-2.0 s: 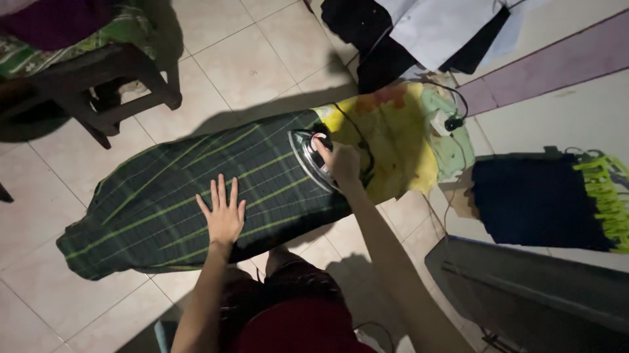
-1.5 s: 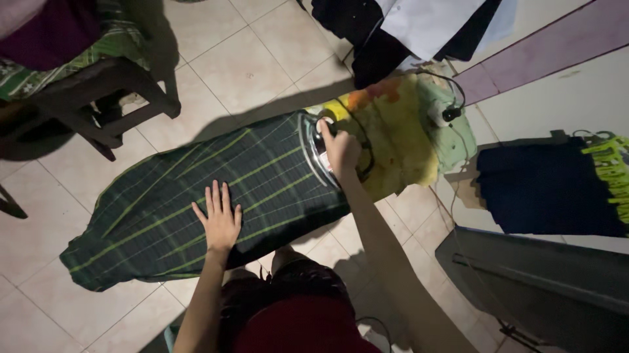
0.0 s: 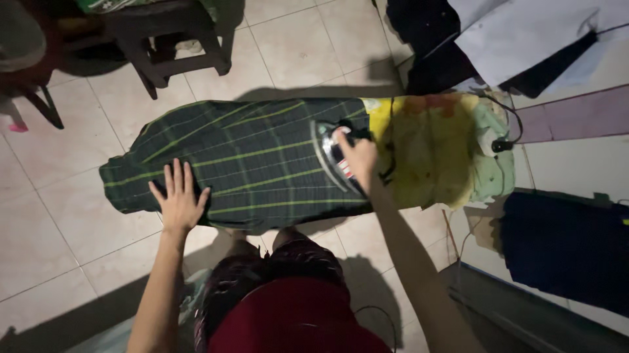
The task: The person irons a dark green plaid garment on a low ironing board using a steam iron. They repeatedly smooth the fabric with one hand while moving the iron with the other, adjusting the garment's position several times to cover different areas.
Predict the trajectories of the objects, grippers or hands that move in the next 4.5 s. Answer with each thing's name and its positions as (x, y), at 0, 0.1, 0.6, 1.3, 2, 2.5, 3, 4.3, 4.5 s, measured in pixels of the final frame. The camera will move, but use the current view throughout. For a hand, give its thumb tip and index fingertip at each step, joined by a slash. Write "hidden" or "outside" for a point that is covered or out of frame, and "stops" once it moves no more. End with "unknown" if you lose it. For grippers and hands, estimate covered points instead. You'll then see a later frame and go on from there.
black and silver steam iron: (339, 157) (318, 160) (220, 176) (364, 148) (246, 178) (195, 174) (329, 150) (422, 141) (422, 141)
dark green plaid skirt: (246, 165) (246, 165) (246, 165) (246, 165) (251, 162) (262, 165) (242, 167) (256, 164) (259, 166)
left hand: (208, 189)/(184, 163) (199, 191)/(175, 167) (183, 197)/(163, 174) (181, 196)/(160, 173) (127, 197)/(117, 198) (131, 197)/(132, 202) (122, 195)/(122, 199) (145, 198)/(168, 186) (130, 200)/(152, 187)
right hand: (337, 133)/(349, 145) (314, 141)/(331, 155) (196, 174)/(227, 182) (372, 123)/(379, 141) (227, 183)/(257, 183) (163, 181)/(200, 188) (335, 131)/(348, 149) (350, 111)/(356, 112) (380, 126)/(383, 128)

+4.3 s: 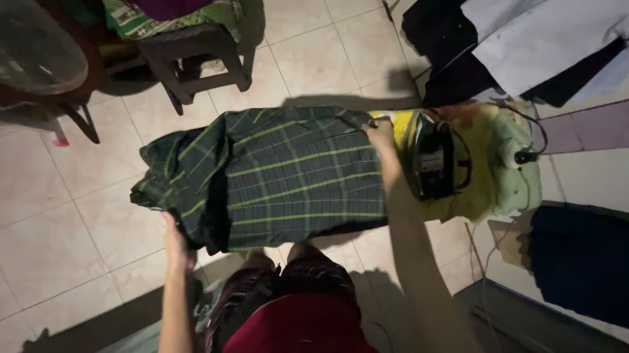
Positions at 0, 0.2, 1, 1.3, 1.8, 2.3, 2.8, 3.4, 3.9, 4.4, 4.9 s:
black and silver steam iron: (432, 157) (432, 157) (432, 157) (432, 157) (432, 157) (432, 157) (432, 157) (432, 157) (427, 175) (382, 202) (359, 206)
dark green plaid skirt: (269, 178) (272, 181) (310, 175) (283, 178) (280, 177) (273, 181) (274, 181) (277, 182) (277, 186) (274, 184) (271, 185)
left hand: (163, 212)/(185, 200) (149, 214)/(170, 201) (209, 201)/(202, 194) (165, 204)/(174, 209) (166, 187)/(173, 187) (156, 188)/(166, 189) (159, 198)/(161, 197) (167, 202)/(144, 196) (240, 204)/(239, 195) (233, 192)/(233, 188) (215, 204)/(213, 194)
right hand: (363, 125)/(369, 125) (393, 141)/(396, 142) (450, 212)/(456, 204) (387, 207)/(410, 189) (391, 142)/(404, 124) (371, 190)/(383, 175) (399, 213)/(408, 211) (448, 151)/(461, 152) (440, 142)/(450, 128) (368, 208)/(380, 199) (351, 207)/(363, 203)

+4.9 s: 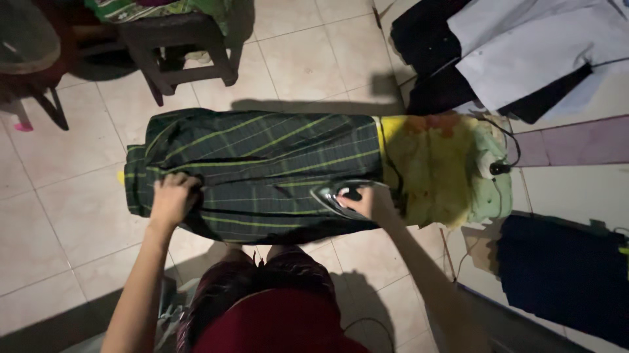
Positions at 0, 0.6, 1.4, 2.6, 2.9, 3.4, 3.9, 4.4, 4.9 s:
black and silver steam iron: (352, 199) (269, 200) (194, 205) (314, 200) (340, 200) (223, 206) (272, 198) (389, 194) (420, 167)
left hand: (199, 193)/(197, 183) (127, 199)/(130, 203) (128, 202)/(128, 207) (124, 206)/(126, 212) (126, 206)/(129, 211) (127, 206)/(130, 212) (127, 201)/(128, 205) (128, 199)/(131, 205) (136, 209)/(134, 218)
right hand: (339, 203)/(349, 200) (270, 215)/(294, 205) (192, 218)/(228, 208) (335, 195)/(340, 188) (360, 196)/(364, 187) (202, 224)/(238, 219) (253, 213)/(284, 211) (390, 188)/(396, 182) (433, 140)/(433, 150)

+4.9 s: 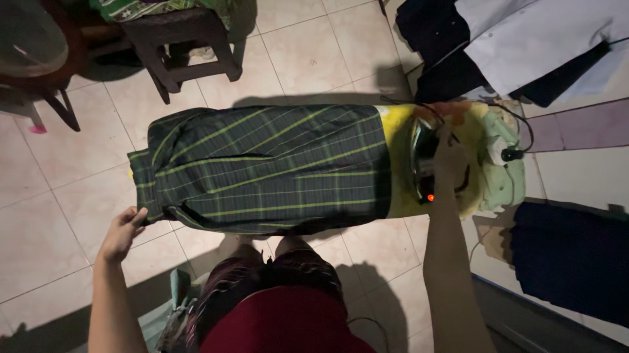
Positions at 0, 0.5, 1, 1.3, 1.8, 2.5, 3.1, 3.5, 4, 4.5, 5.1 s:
dark green plaid skirt: (265, 170) (275, 169) (295, 161) (298, 162) (262, 170) (258, 171) (258, 169) (259, 169) (261, 165) (255, 162) (256, 165)
left hand: (145, 209)/(144, 218) (132, 179)/(142, 175) (214, 164)/(207, 171) (202, 165)/(206, 164) (141, 184)/(148, 180) (136, 182)/(142, 182) (133, 181)/(130, 177) (130, 174)/(113, 169) (241, 203)/(231, 170) (226, 197)/(237, 171) (223, 201)/(241, 174)
right hand: (443, 128)/(443, 139) (384, 125)/(387, 109) (446, 107)/(449, 95) (452, 102)/(453, 90) (399, 176)/(396, 168) (360, 145)/(360, 127) (370, 142)/(368, 141) (382, 136)/(386, 126) (395, 183)/(400, 181) (378, 161)/(383, 154) (378, 163)/(383, 166)

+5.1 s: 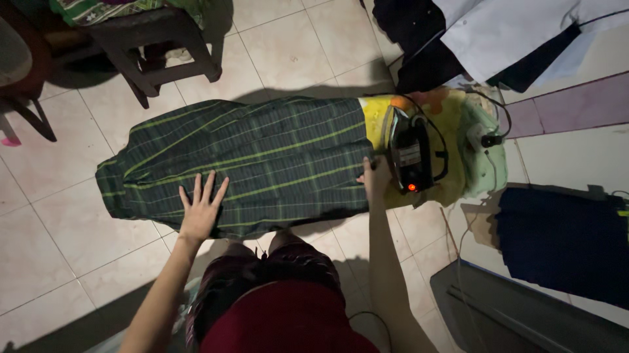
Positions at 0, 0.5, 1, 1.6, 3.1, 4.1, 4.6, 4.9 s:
black and silver steam iron: (410, 153) (410, 153) (410, 153) (410, 153) (366, 168) (323, 181) (334, 184) (333, 181)
left hand: (209, 205)/(226, 177) (250, 200)/(245, 175) (256, 197)/(251, 169) (258, 197)/(253, 170) (234, 211)/(225, 186) (228, 205)/(219, 181) stops
right hand: (365, 158)/(369, 161) (366, 174)/(374, 162) (352, 158)/(357, 151) (366, 156)/(366, 145) (377, 150)/(376, 160) (329, 174)/(338, 172) (337, 182)/(350, 180) (343, 175)/(347, 177)

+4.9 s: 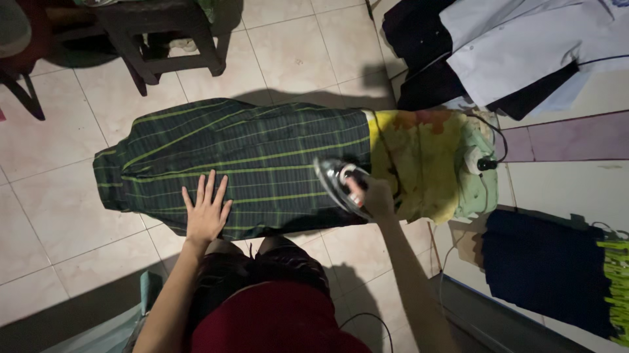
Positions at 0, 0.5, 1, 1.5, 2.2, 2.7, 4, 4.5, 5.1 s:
black and silver steam iron: (344, 187) (360, 183) (343, 185) (275, 192) (210, 196) (181, 192) (291, 185) (315, 192) (174, 192)
dark green plaid skirt: (241, 169) (241, 169) (241, 169) (241, 169) (252, 163) (255, 164) (250, 166) (251, 171) (257, 171)
left hand: (231, 201)/(224, 176) (232, 202)/(226, 178) (222, 201)/(213, 176) (141, 199)/(107, 185) (112, 195)/(115, 204) (114, 195)/(117, 206) (112, 198)/(114, 206) (114, 197)/(116, 202) (117, 197)/(120, 203)
right hand: (349, 181)/(353, 184) (365, 167)/(373, 174) (345, 172)/(347, 185) (265, 195)/(279, 190) (194, 204)/(219, 191) (158, 197)/(188, 185) (287, 188)/(303, 190) (313, 192)/(317, 183) (146, 198)/(177, 194)

